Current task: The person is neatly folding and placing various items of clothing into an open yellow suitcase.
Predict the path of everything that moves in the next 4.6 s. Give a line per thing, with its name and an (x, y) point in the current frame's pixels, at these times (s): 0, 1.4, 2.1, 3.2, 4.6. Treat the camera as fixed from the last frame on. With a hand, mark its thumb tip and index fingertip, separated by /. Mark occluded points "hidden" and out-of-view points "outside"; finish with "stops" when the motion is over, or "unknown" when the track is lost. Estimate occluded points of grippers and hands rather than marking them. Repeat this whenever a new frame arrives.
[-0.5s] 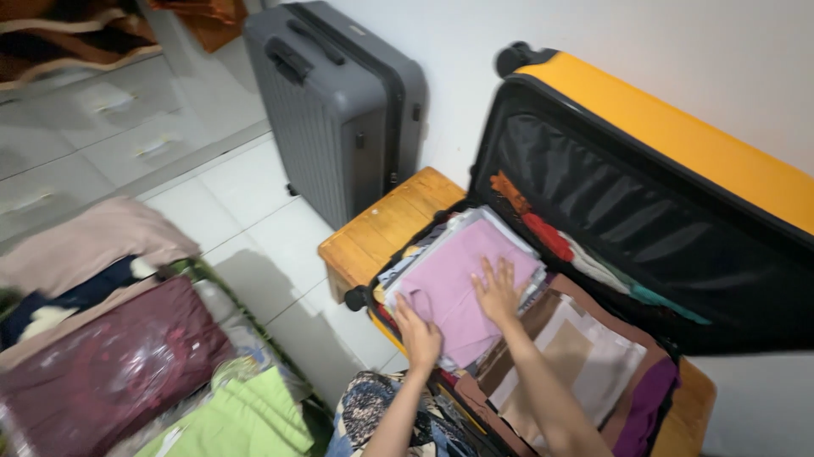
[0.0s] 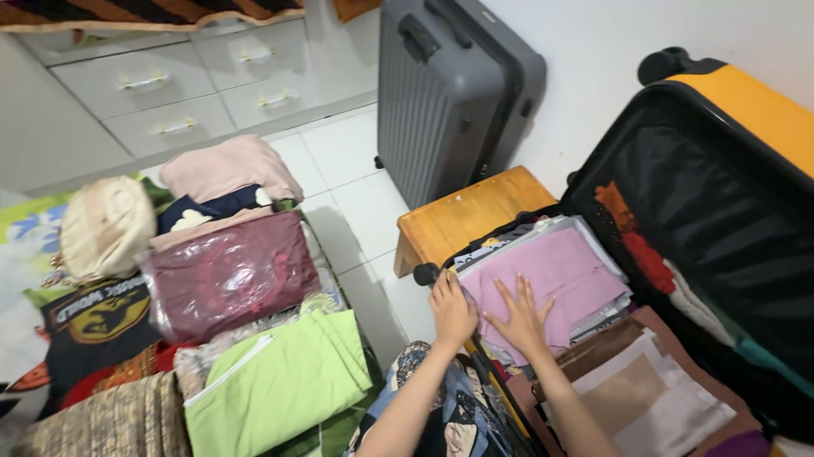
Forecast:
maroon garment in clear plastic bag: (233, 274) (206, 276) (402, 311) (675, 381) (659, 352)
left hand: (470, 302)/(452, 273) (237, 205)/(210, 195) (374, 258)/(327, 243) (412, 318)/(409, 306) (574, 436)/(577, 382)
right hand: (483, 312)/(496, 277) (486, 332)/(499, 306) (411, 414)/(446, 321) (708, 382)/(685, 360) (630, 336)/(649, 319)

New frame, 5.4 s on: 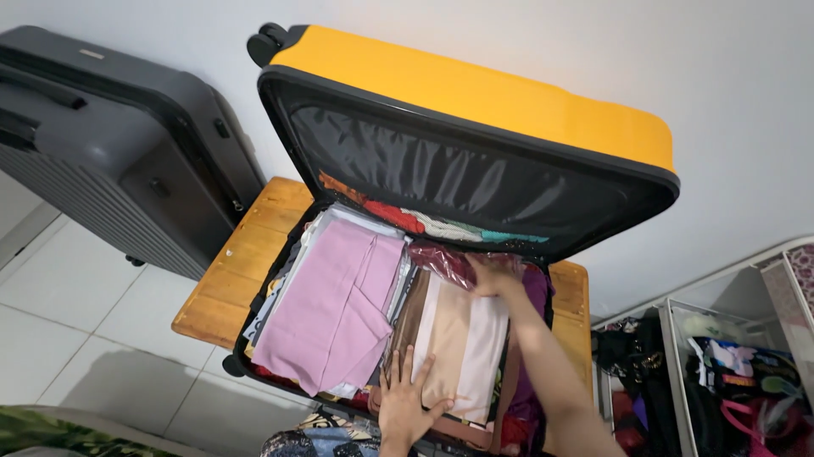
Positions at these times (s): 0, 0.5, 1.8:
right hand: (457, 300)/(469, 252) (487, 295)/(483, 277) (469, 264)/(478, 256)

